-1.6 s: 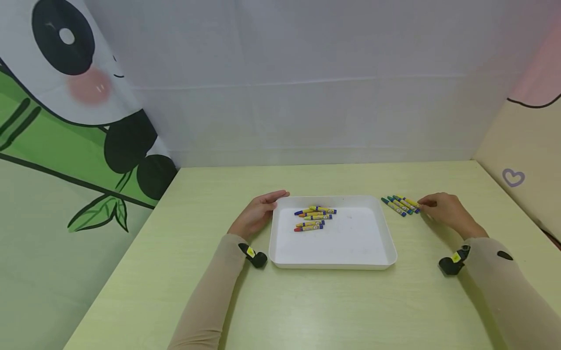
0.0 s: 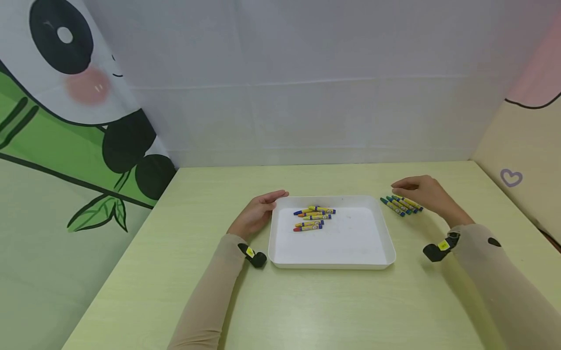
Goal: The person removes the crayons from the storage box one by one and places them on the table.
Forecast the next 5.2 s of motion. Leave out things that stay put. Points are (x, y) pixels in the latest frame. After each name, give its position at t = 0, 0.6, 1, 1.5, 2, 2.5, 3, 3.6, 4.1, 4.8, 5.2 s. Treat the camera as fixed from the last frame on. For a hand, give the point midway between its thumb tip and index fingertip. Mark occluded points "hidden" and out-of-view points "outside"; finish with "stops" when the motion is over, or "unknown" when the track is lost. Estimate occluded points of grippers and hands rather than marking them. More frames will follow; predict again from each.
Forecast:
yellow-green crayon with yellow wrapper: (322, 209) (322, 209) (322, 209) (322, 209) (322, 209) (322, 209) (322, 209) (324, 202) (329, 200) (344, 190) (354, 189)
right hand: (383, 188) (360, 189) (344, 194) (334, 200) (329, 203) (326, 202) (325, 205) (325, 208) (329, 204) (346, 195) (356, 194)

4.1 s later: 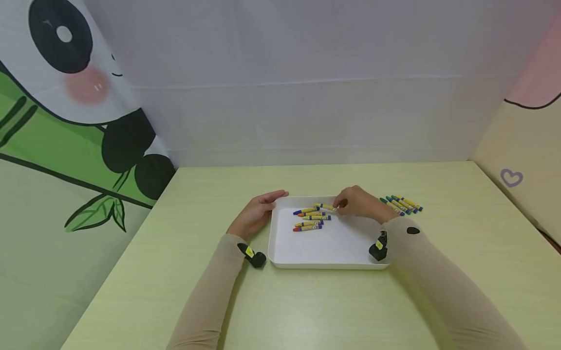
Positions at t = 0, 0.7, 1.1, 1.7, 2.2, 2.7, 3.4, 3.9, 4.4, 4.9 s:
yellow-green crayon with yellow wrapper: (327, 206) (343, 198) (353, 197) (368, 201) (377, 207) (385, 218) (387, 210) stops
right hand: (328, 210) (345, 202) (355, 202) (369, 206) (378, 213) (381, 221) (382, 215) (383, 203) (376, 200) (362, 205)

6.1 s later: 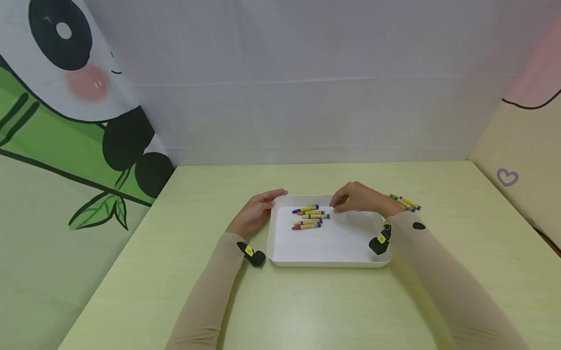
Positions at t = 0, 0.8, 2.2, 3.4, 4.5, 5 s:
white crayon with yellow wrapper: (316, 217) (317, 211) (318, 217) (342, 203) (376, 187) (391, 187)
right hand: (325, 209) (321, 210) (321, 219) (345, 207) (377, 191) (391, 192)

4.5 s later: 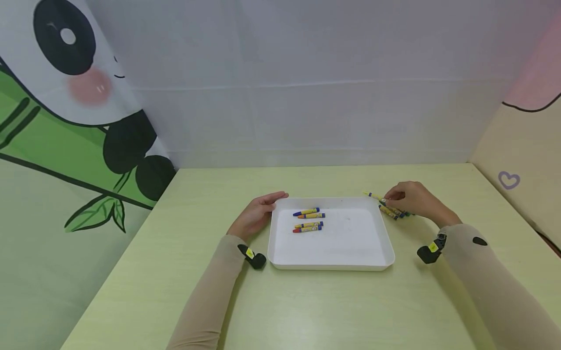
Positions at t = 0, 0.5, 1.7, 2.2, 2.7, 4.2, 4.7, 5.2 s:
white crayon with yellow wrapper: (376, 197) (391, 198) (416, 203) (416, 206) stops
right hand: (376, 202) (391, 204) (417, 209) (415, 212) (416, 216) (376, 196) (352, 198) (335, 203)

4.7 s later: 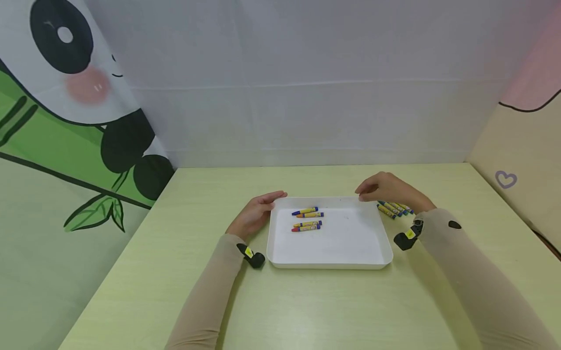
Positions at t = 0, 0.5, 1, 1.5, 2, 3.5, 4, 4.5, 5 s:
orange crayon with yellow wrapper: (310, 215) (310, 215) (310, 215) (310, 215) (309, 215) (313, 213) (322, 210) (340, 205) (353, 203)
right hand: (350, 196) (334, 202) (322, 207) (314, 211) (312, 212) (313, 215) (324, 212) (341, 208) (355, 208)

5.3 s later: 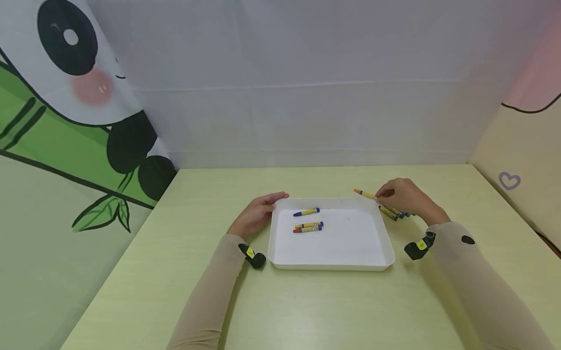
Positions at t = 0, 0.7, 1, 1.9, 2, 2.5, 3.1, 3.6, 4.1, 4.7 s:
orange crayon with yellow wrapper: (366, 194) (390, 194) (397, 193) (416, 197) (417, 197) (421, 200) (422, 201) (424, 202) (424, 202) hidden
right hand: (367, 200) (389, 201) (397, 200) (414, 203) (415, 203) (422, 206) (423, 207) (421, 203) (405, 194) (375, 187)

